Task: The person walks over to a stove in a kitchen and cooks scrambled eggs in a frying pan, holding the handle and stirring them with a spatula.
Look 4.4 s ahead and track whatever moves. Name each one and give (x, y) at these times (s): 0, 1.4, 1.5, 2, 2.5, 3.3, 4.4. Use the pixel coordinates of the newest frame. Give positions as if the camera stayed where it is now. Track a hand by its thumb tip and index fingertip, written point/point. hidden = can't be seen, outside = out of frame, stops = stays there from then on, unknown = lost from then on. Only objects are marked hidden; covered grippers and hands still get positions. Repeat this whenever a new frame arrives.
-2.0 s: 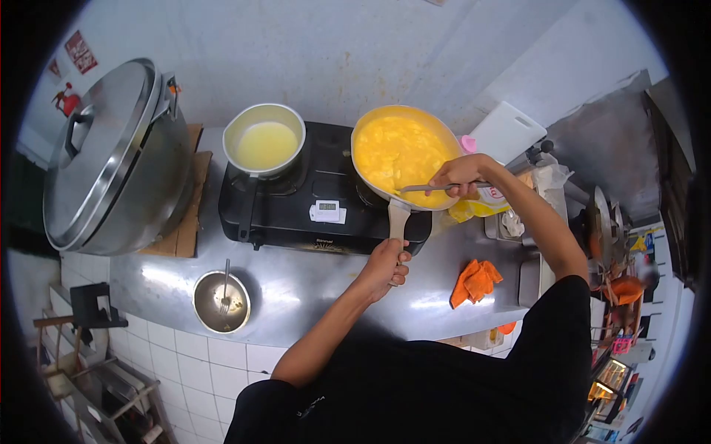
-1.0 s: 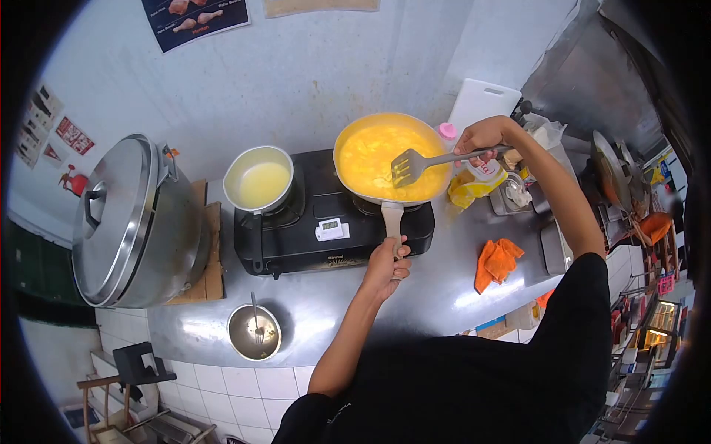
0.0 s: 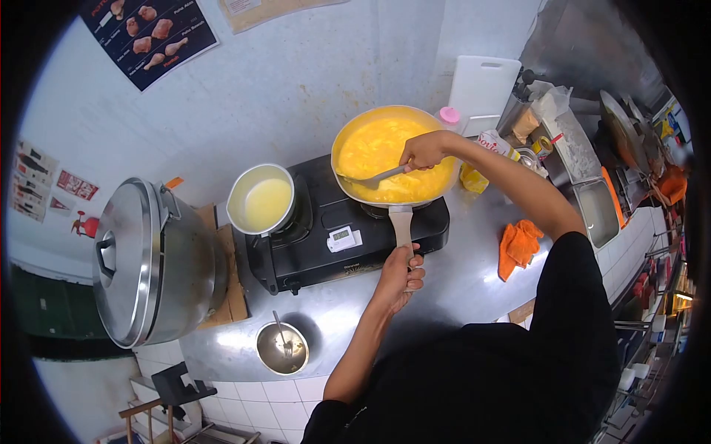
beige frying pan: (394, 159) (396, 164) (396, 167) (391, 167) (390, 169) stops
gray slotted spatula: (390, 173) (386, 154) (395, 145) (446, 181) (408, 143) (390, 128) (402, 148)
right hand: (409, 171)/(414, 174) (401, 156)/(402, 153) (411, 150)/(413, 148) (458, 184)/(452, 174) (423, 149)/(421, 142) (401, 128)/(399, 125) (417, 153)/(417, 149)

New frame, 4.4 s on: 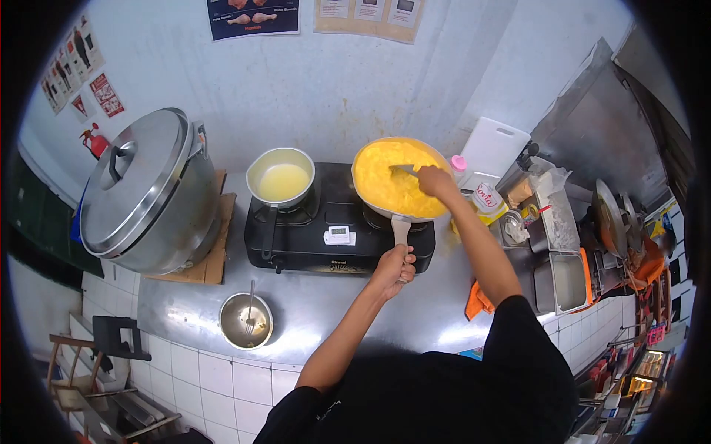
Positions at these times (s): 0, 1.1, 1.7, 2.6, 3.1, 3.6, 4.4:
gray slotted spatula: (416, 173) (456, 185) (437, 202) (455, 166) (419, 171) (436, 184) (421, 161)
right hand: (427, 180)/(427, 179) (467, 182)/(470, 184) (432, 201)/(435, 208) (463, 165)/(469, 162) (422, 172)/(421, 172) (460, 192)/(456, 187) (433, 165)/(433, 165)

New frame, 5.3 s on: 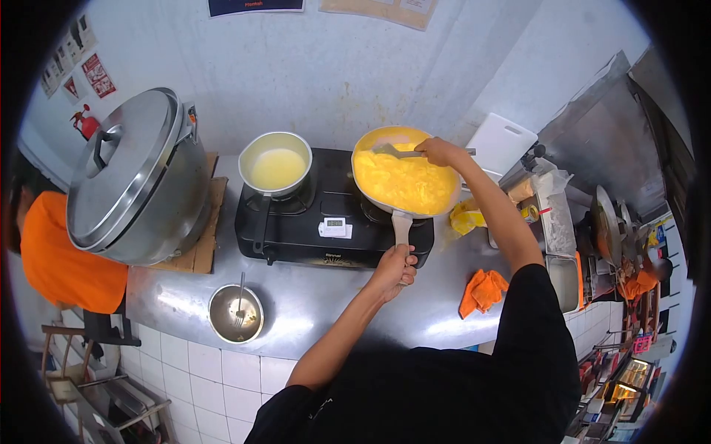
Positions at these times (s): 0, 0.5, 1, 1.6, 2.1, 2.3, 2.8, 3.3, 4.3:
gray slotted spatula: (416, 153) (444, 180) (419, 188) (421, 130) (447, 161) (457, 179) (441, 198) (461, 195) (419, 176)
right hand: (427, 156)/(417, 153) (468, 185)/(456, 180) (431, 198)/(430, 196) (437, 136)/(429, 132) (460, 167)/(458, 163) (471, 183)/(470, 182) (442, 199)/(449, 205) (483, 187)/(476, 186) (435, 179)/(435, 182)

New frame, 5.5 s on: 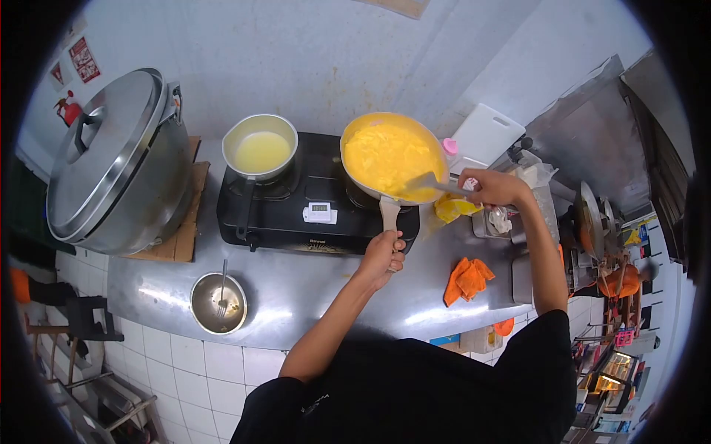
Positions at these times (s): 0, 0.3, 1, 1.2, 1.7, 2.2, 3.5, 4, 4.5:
gray slotted spatula: (444, 188) (419, 187) (396, 124) (399, 126) (449, 171) (425, 183) (441, 151) (398, 161) (441, 146)
right hand: (470, 197)/(466, 190) (434, 200)/(433, 192) (414, 130)/(406, 122) (424, 135)/(415, 126) (464, 172)/(463, 172) (418, 184)/(420, 193) (447, 152)/(450, 153) (416, 171)/(406, 162) (459, 154)/(459, 152)

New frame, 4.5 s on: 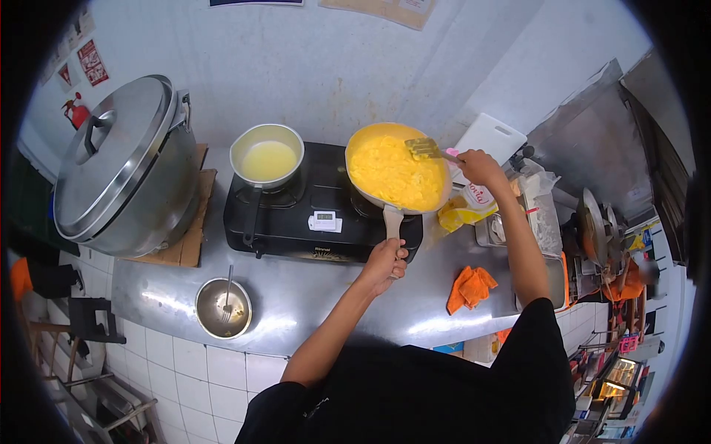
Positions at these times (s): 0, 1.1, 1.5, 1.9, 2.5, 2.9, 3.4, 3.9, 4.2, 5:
gray slotted spatula: (443, 155) (392, 128) (421, 163) (454, 218) (416, 156) (451, 208) (426, 161) (436, 212) (411, 172) (412, 159)
right hand: (461, 164)/(461, 161) (407, 128)/(399, 125) (439, 157)/(428, 156) (475, 227)/(462, 215) (429, 169)/(423, 159) (467, 215)/(463, 206) (436, 173)/(438, 171) (450, 218)/(450, 215) (419, 182)/(420, 182) (425, 167)/(426, 167)

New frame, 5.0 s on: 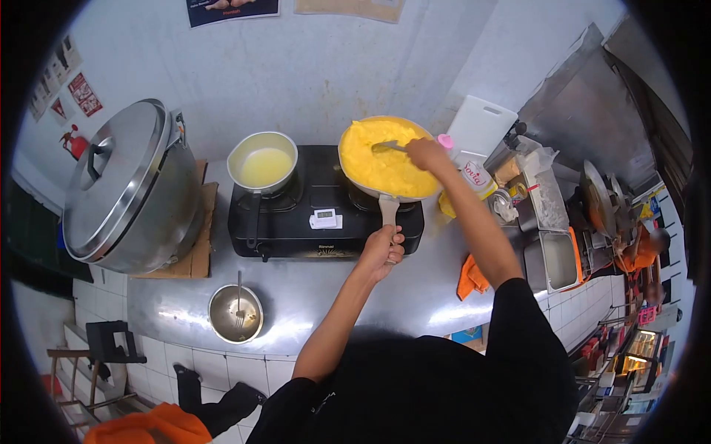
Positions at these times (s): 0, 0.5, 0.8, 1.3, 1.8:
gray slotted spatula: (402, 149) (425, 135) (394, 148) (438, 189) (423, 141)
right hand: (415, 155)/(417, 154) (430, 138)/(436, 139) (410, 150)/(399, 144) (461, 193)/(457, 191) (430, 146)/(427, 146)

